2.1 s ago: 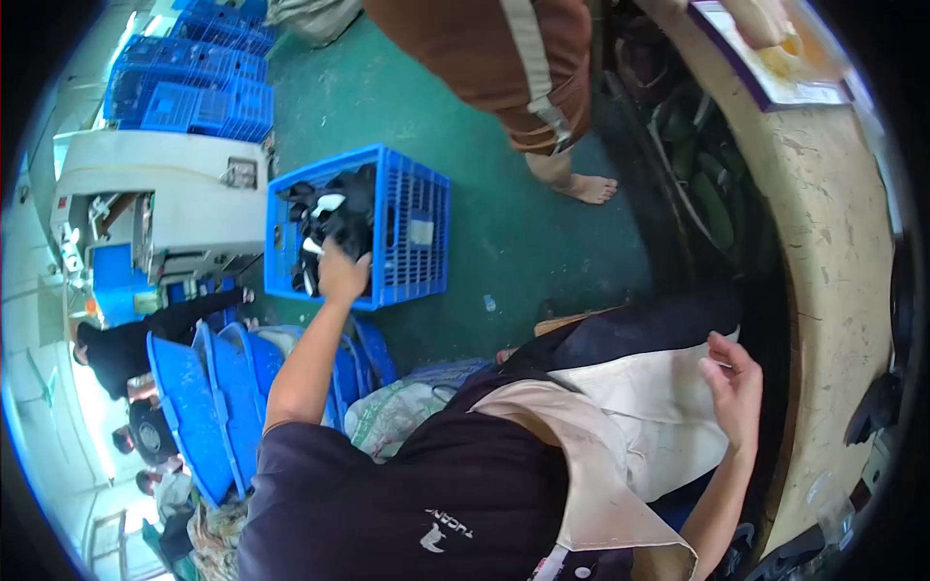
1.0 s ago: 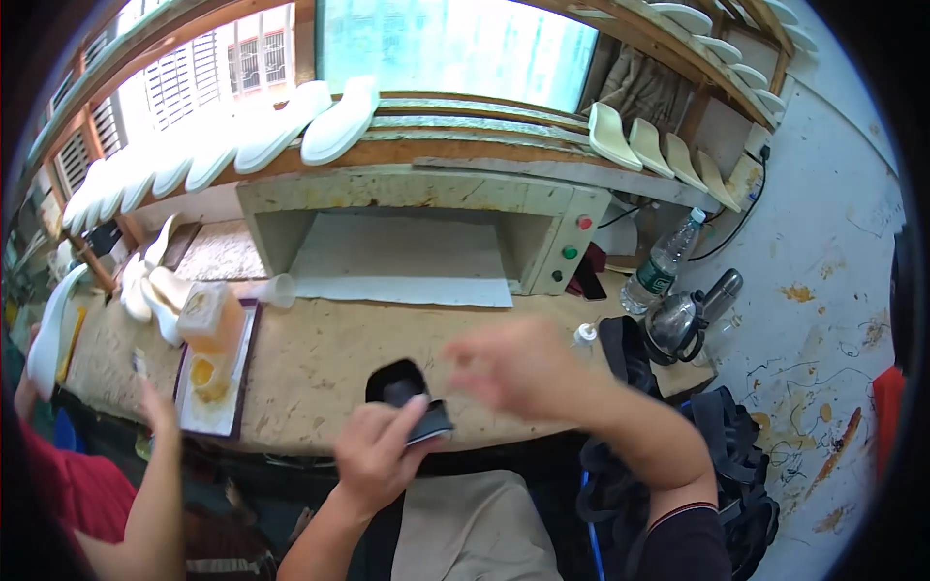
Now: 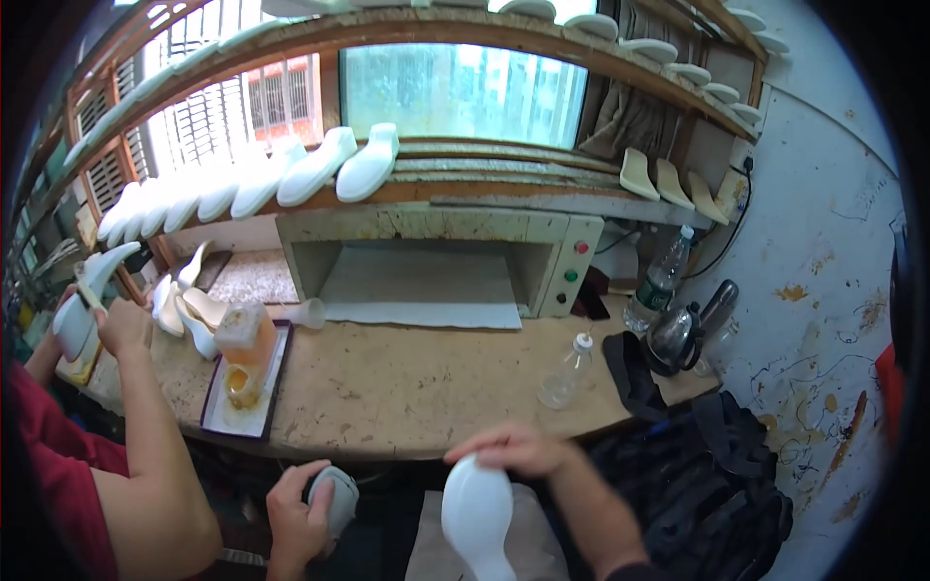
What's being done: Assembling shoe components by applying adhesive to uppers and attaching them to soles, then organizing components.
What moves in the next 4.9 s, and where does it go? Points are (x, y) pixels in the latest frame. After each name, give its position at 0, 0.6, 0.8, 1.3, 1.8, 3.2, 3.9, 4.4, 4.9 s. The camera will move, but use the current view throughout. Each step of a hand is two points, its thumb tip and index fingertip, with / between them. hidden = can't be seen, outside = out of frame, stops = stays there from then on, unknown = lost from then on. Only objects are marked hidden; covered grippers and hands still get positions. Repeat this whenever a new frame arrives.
black sandal upper with pale insole base: (334, 504) (401, 517) (444, 518) (425, 531) (425, 540) (459, 536) (433, 530) (437, 539) (436, 542)
white wedge sole: (480, 520) (490, 510) (498, 521) (464, 540) (460, 536) (441, 571) (466, 529) stops
left hand: (323, 488)/(322, 468) (371, 497)/(369, 480) (416, 490)/(423, 483) (413, 509)/(425, 505) (416, 511)/(428, 506) (426, 555)/(441, 542) (410, 514)/(417, 500) (415, 506)/(429, 500) (415, 502)/(433, 500)
right hand: (478, 461)/(450, 451) (511, 533)/(494, 507) (511, 539)/(494, 523) (478, 542)/(472, 544) (471, 539)/(469, 541) (457, 570)/(476, 565) (481, 527)/(461, 511) (467, 547)/(460, 522) (463, 542)/(458, 521)

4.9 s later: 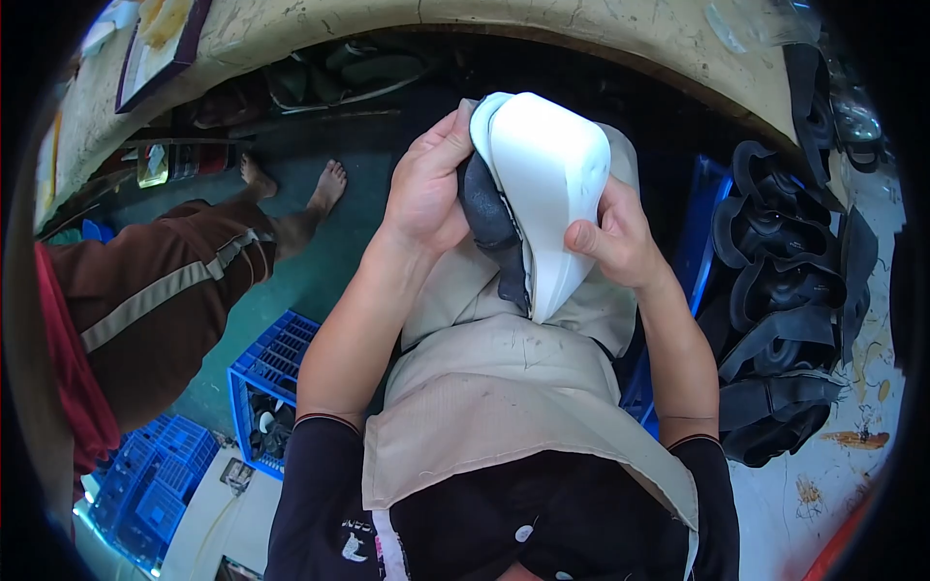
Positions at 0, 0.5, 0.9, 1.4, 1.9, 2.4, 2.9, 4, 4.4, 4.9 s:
black sandal upper with pale insole base: (490, 215) (491, 214) (499, 230) (503, 193) (491, 205) (503, 221) (512, 129) (531, 187) (516, 175) (499, 178)
white wedge sole: (549, 196) (550, 193) (553, 206) (583, 171) (550, 195) (563, 207) (596, 139) (478, 154) (462, 148) (451, 161)
left hand: (461, 111)/(504, 113) (469, 115)/(506, 108) (475, 130)/(509, 123) (519, 86)/(548, 94) (505, 195)/(524, 218) (507, 268)/(514, 252) (513, 207)/(517, 162) (484, 150)/(478, 139) (460, 142)/(461, 135) (447, 153)/(450, 150)
right hand: (556, 237)/(544, 176) (556, 248)/(546, 176) (564, 286)/(562, 158) (571, 271)/(556, 168) (548, 261)/(532, 173) (547, 282)/(540, 189) (550, 219)/(591, 128) (531, 173)/(532, 137) (473, 277)/(504, 173) (466, 263)/(489, 181)

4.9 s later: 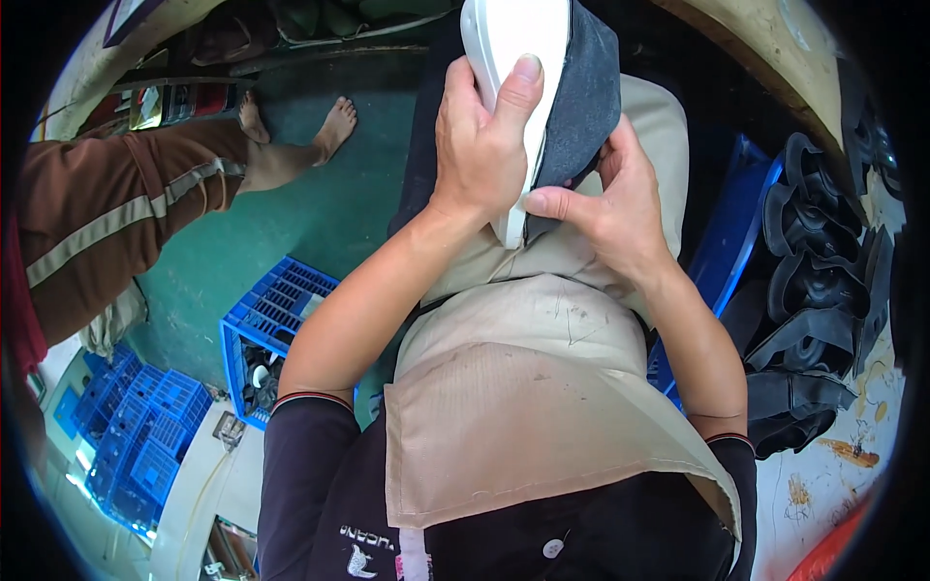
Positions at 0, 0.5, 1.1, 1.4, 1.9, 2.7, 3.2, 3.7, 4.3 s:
black sandal upper with pale insole base: (578, 109) (547, 16) (627, 58) (588, 68) (474, 78) (462, 81) (478, 112) (476, 138) (459, 123)
white wedge sole: (520, 80) outside outside outside outside outside outside (501, 21) outside
clear squeeze bottle with needle tip: hidden hidden hidden hidden hidden (777, 106) (779, 106) (765, 83) (764, 96)
left hand: (523, 66)/(513, 71) outside (601, 58)/outside (570, 56)/outside (473, 74)/outside (468, 106)/outside (480, 113)/outside (476, 140)/outside (479, 135)/outside
right hand: (529, 206)/(560, 112) (573, 76)/outside (688, 64)/outside unknown

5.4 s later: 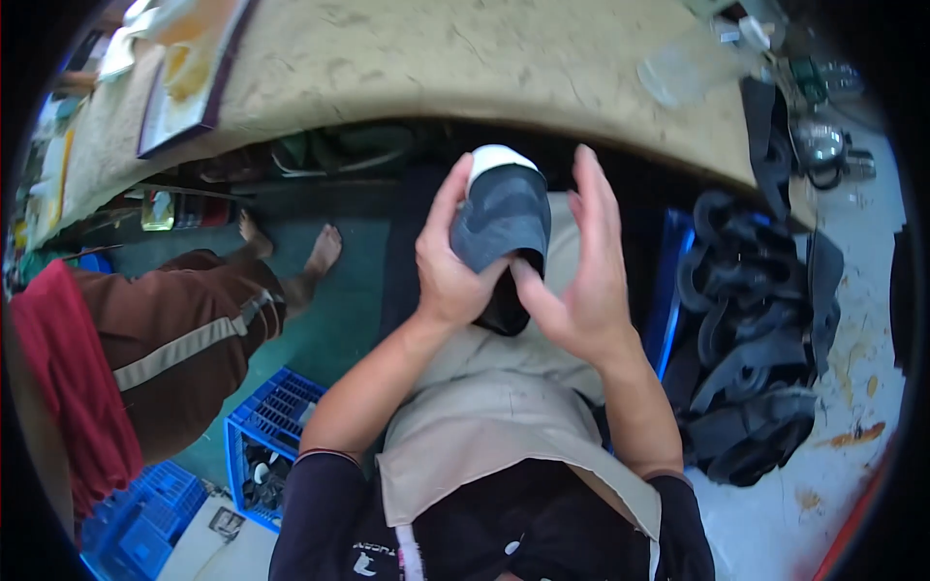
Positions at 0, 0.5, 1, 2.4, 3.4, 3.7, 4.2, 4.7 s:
black sandal upper with pale insole base: (503, 244) (475, 277) (496, 281) (511, 297) (493, 308) (502, 305) (501, 334) (487, 352)
white wedge sole: (498, 158) (472, 204) (494, 208) hidden hidden hidden hidden hidden
left hand: (504, 252)/(467, 167) (447, 272)/(461, 213) (483, 263)/(484, 221) (478, 231)/(490, 233) (481, 324)/(457, 267) (471, 262)/(465, 246) (470, 257)/(460, 288) (492, 386)/(474, 293)
right hand: (535, 260)/(575, 165) (524, 260)/(493, 212) (514, 251)/(519, 213) (532, 231)/(526, 241) (471, 229)/(471, 244) (501, 228)/(478, 216) (504, 375)/(497, 286) (473, 396)/(491, 260)

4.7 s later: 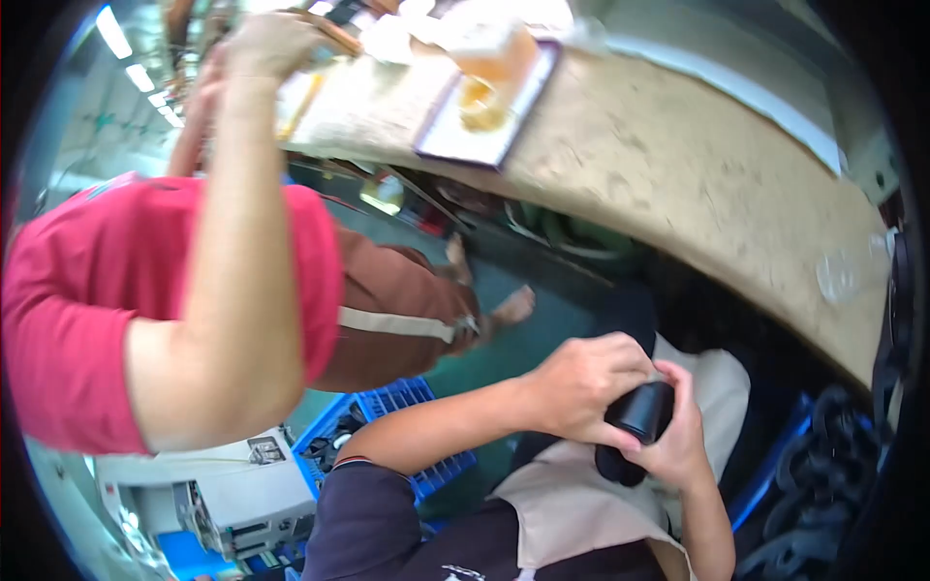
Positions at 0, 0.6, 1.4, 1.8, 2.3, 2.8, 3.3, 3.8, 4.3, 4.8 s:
black sandal upper with pale insole base: (636, 418) (640, 345) (655, 381) (647, 385) (665, 407) (647, 385) (631, 382) (612, 382) (607, 372) (582, 378)
white wedge sole: hidden (662, 259) (681, 318) (672, 322) hidden hidden hidden hidden hidden hidden
left hand: (632, 438)/(648, 378) (573, 408)/(576, 364) (658, 324)/(679, 308) (649, 326)/(662, 318) (661, 367)/(668, 366) (668, 320)/(670, 331) (626, 316)/(639, 334) (585, 314)/(614, 330) (577, 306)/(613, 326) (557, 302)/(596, 332)
right hand: (612, 446)/(660, 365) (665, 333)/(678, 262) (687, 344)/(693, 322) (680, 344)/(681, 338) (697, 378)/(688, 377) (682, 321)/(683, 349) (657, 322)/(654, 355) (645, 338)/(640, 371) (639, 329)/(629, 353) (599, 444)/(603, 435)

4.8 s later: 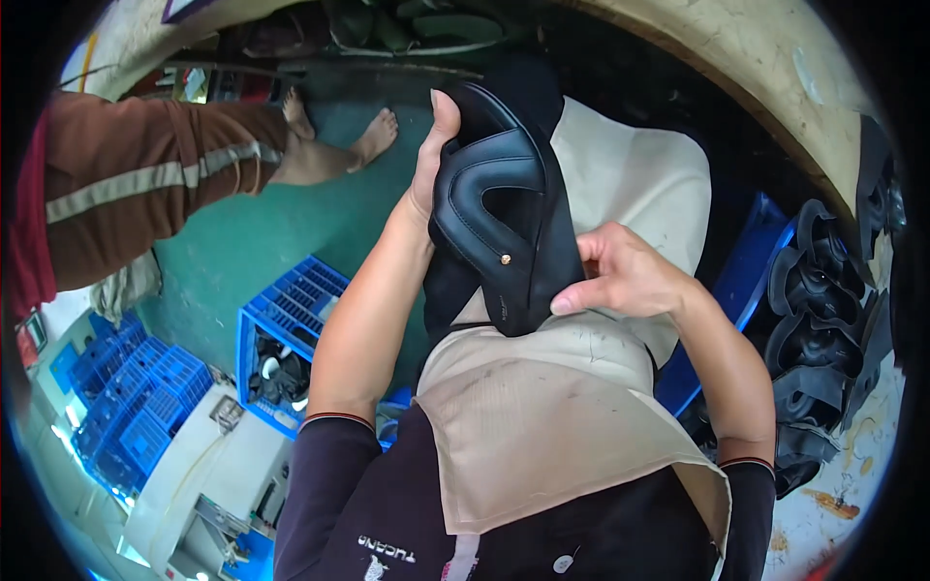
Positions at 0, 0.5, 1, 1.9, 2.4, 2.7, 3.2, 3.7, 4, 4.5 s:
black sandal upper with pale insole base: (504, 211) (467, 239) (437, 247) (527, 271) (642, 296) (656, 308) (641, 260) (672, 319) (643, 284) (648, 273)
left hand: (425, 94)/(510, 129) (347, 172)/(408, 184) (315, 201)/(389, 199) (368, 249)/(463, 120) (654, 218)/(666, 196) (660, 237)/(658, 238) (615, 214)/(620, 216) (689, 253)/(696, 260) (650, 193)/(659, 192) (682, 140)/(652, 188)
right hand: (560, 310)/(563, 295) (535, 293)/(562, 266) (470, 198)/(508, 245) (501, 269)/(460, 86) (734, 453)/(674, 126) (706, 259)/(694, 207) (681, 217)/(672, 192) (751, 255)/(724, 186) (678, 243)/(650, 187) (680, 231)/(666, 199)

